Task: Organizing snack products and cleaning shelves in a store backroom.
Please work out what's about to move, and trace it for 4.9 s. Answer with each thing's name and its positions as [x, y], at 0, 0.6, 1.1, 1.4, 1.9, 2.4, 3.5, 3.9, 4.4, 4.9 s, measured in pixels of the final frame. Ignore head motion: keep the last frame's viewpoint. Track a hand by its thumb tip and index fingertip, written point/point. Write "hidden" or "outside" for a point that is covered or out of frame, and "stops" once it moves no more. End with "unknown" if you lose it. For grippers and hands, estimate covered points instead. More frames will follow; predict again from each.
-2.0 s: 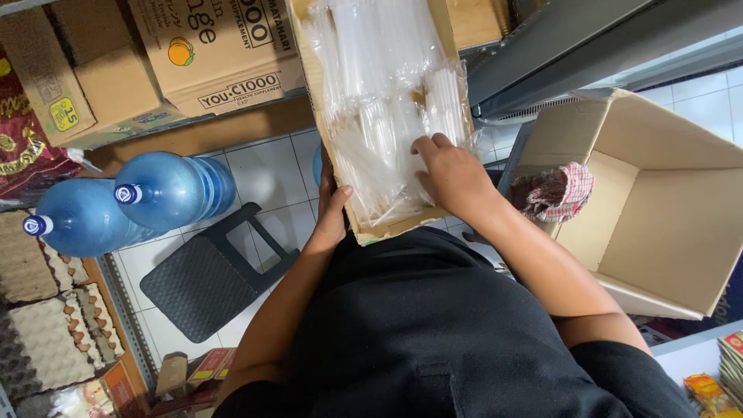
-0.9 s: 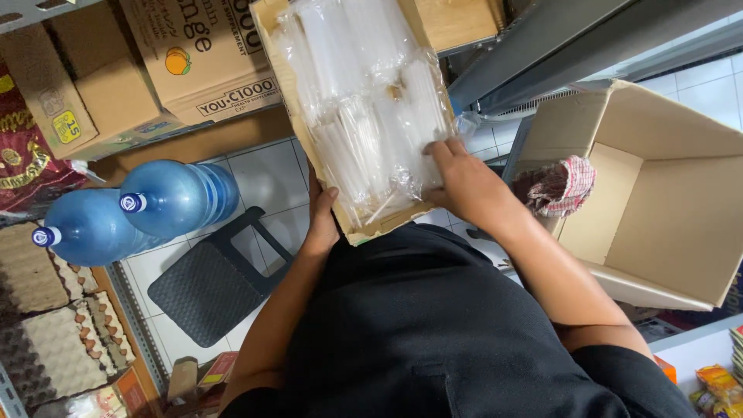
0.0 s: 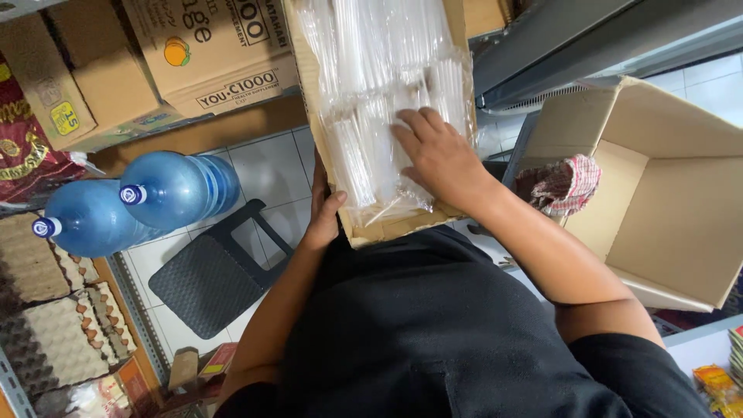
shallow cardboard box of clear straws: [383, 110] [399, 113] [399, 112] [392, 116] [388, 109] [387, 109] [369, 109] [360, 82] [377, 69] [374, 70]
wrapped bundle of clear straws: hidden outside outside outside [438, 30] [421, 43] hidden hidden hidden hidden
left hand: [343, 194]/[325, 140] [348, 204]/[331, 147] [348, 204]/[331, 146] [347, 201]/[330, 147] [343, 201]/[328, 144] [344, 202]/[329, 147] [336, 196]/[322, 151] [331, 164]/[313, 120] [340, 150]/[319, 106] [336, 157]/[320, 107]
right hand: [410, 171]/[396, 120] outside [417, 17]/outside [430, 32]/[438, 0] [424, 19]/outside [407, 10]/outside [377, 173]/[362, 146] [490, 107]/[489, 100] [353, 180]/[351, 171] [397, 171]/[379, 159]

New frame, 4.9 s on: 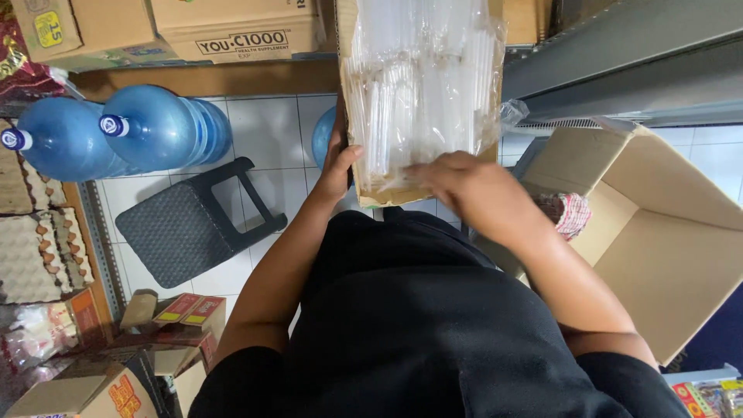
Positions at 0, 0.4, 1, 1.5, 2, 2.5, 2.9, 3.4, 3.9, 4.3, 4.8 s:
left hand: [357, 152]/[349, 93] [359, 152]/[347, 95] [369, 150]/[349, 96] [374, 155]/[350, 96] [370, 155]/[351, 99] [372, 157]/[355, 100] [376, 159]/[354, 103] [364, 153]/[353, 103] [359, 153]/[353, 102] [369, 158]/[351, 103] [372, 158]/[354, 103]
right hand: [426, 188]/[410, 170] [411, 184]/[405, 175] [404, 174]/[410, 165] [394, 180]/[413, 174] [395, 195]/[407, 186] [394, 195]/[399, 177] [380, 195]/[382, 180] [409, 187]/[417, 171] [415, 185]/[423, 167] [396, 169]/[416, 154] [408, 182]/[421, 176]

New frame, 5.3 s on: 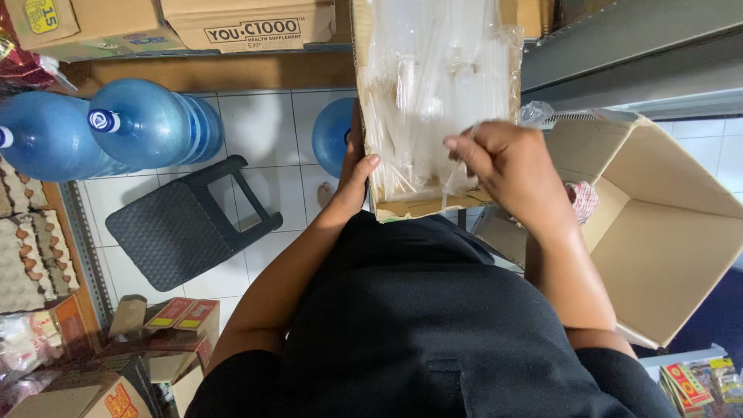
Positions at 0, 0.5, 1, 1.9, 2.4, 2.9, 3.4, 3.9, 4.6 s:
shallow cardboard box of clear straws: [438, 79] [442, 85] [437, 85] [444, 84] [437, 87] [437, 92] [438, 99] [432, 92] [429, 88]
left hand: [373, 159]/[361, 105] [377, 164]/[363, 105] [381, 165]/[362, 107] [382, 165]/[372, 116] [376, 164]/[362, 104] [375, 164]/[363, 109] [376, 169]/[365, 113] [371, 168]/[364, 118] [366, 170]/[358, 118]
right hand: [444, 146]/[448, 151] [400, 144]/[403, 110] [394, 154]/[399, 133] [385, 131]/[399, 115] [437, 190]/[429, 180] [435, 198]/[434, 199] [412, 170]/[410, 140] [409, 167]/[409, 137] [422, 145]/[437, 120]

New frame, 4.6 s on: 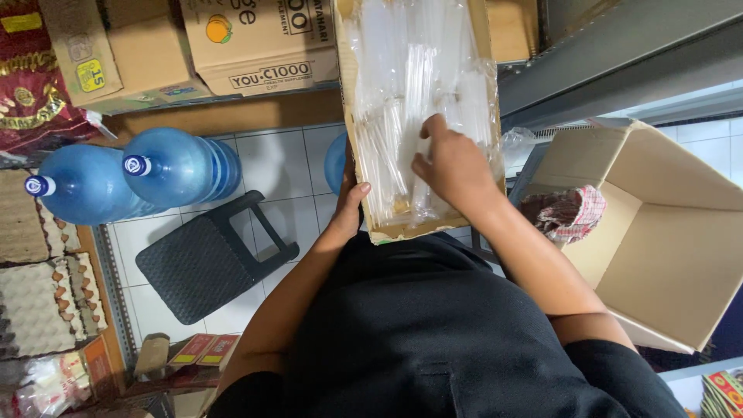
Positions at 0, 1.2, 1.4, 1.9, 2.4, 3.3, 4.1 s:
shallow cardboard box of clear straws: [418, 104] [409, 109] [418, 118] [412, 108] [415, 113] [386, 98] [401, 98]
plastic sleeve of clear straws: hidden hidden hidden hidden hidden [490, 119] [472, 141]
left hand: [367, 186]/[357, 139] [358, 186]/[353, 134] [361, 191]/[355, 137] [357, 183]/[353, 135] [358, 185]/[351, 138] [349, 174]/[344, 131] [354, 176]/[346, 130]
right hand: [417, 158]/[428, 133] [408, 143]/[422, 117] [394, 151]/[401, 128] [442, 116]/[430, 89] [454, 54]/[467, 4] [481, 164]/[474, 150] [463, 188]/[473, 187]

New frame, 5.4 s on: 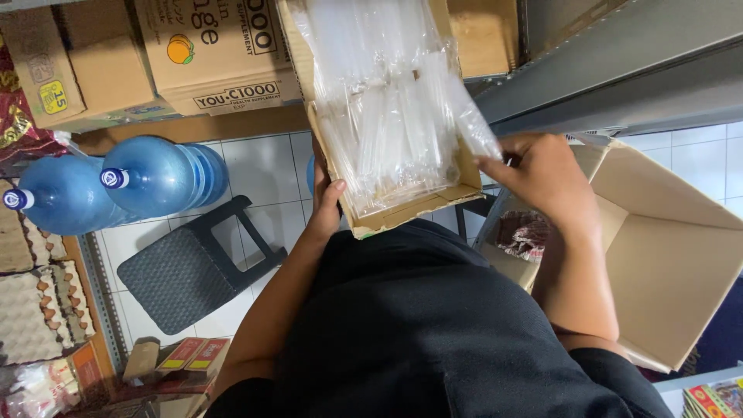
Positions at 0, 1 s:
plastic sleeve of clear straws: [474, 125] [461, 106]
right hand: [476, 162]/[488, 155] [418, 133]/[451, 67]

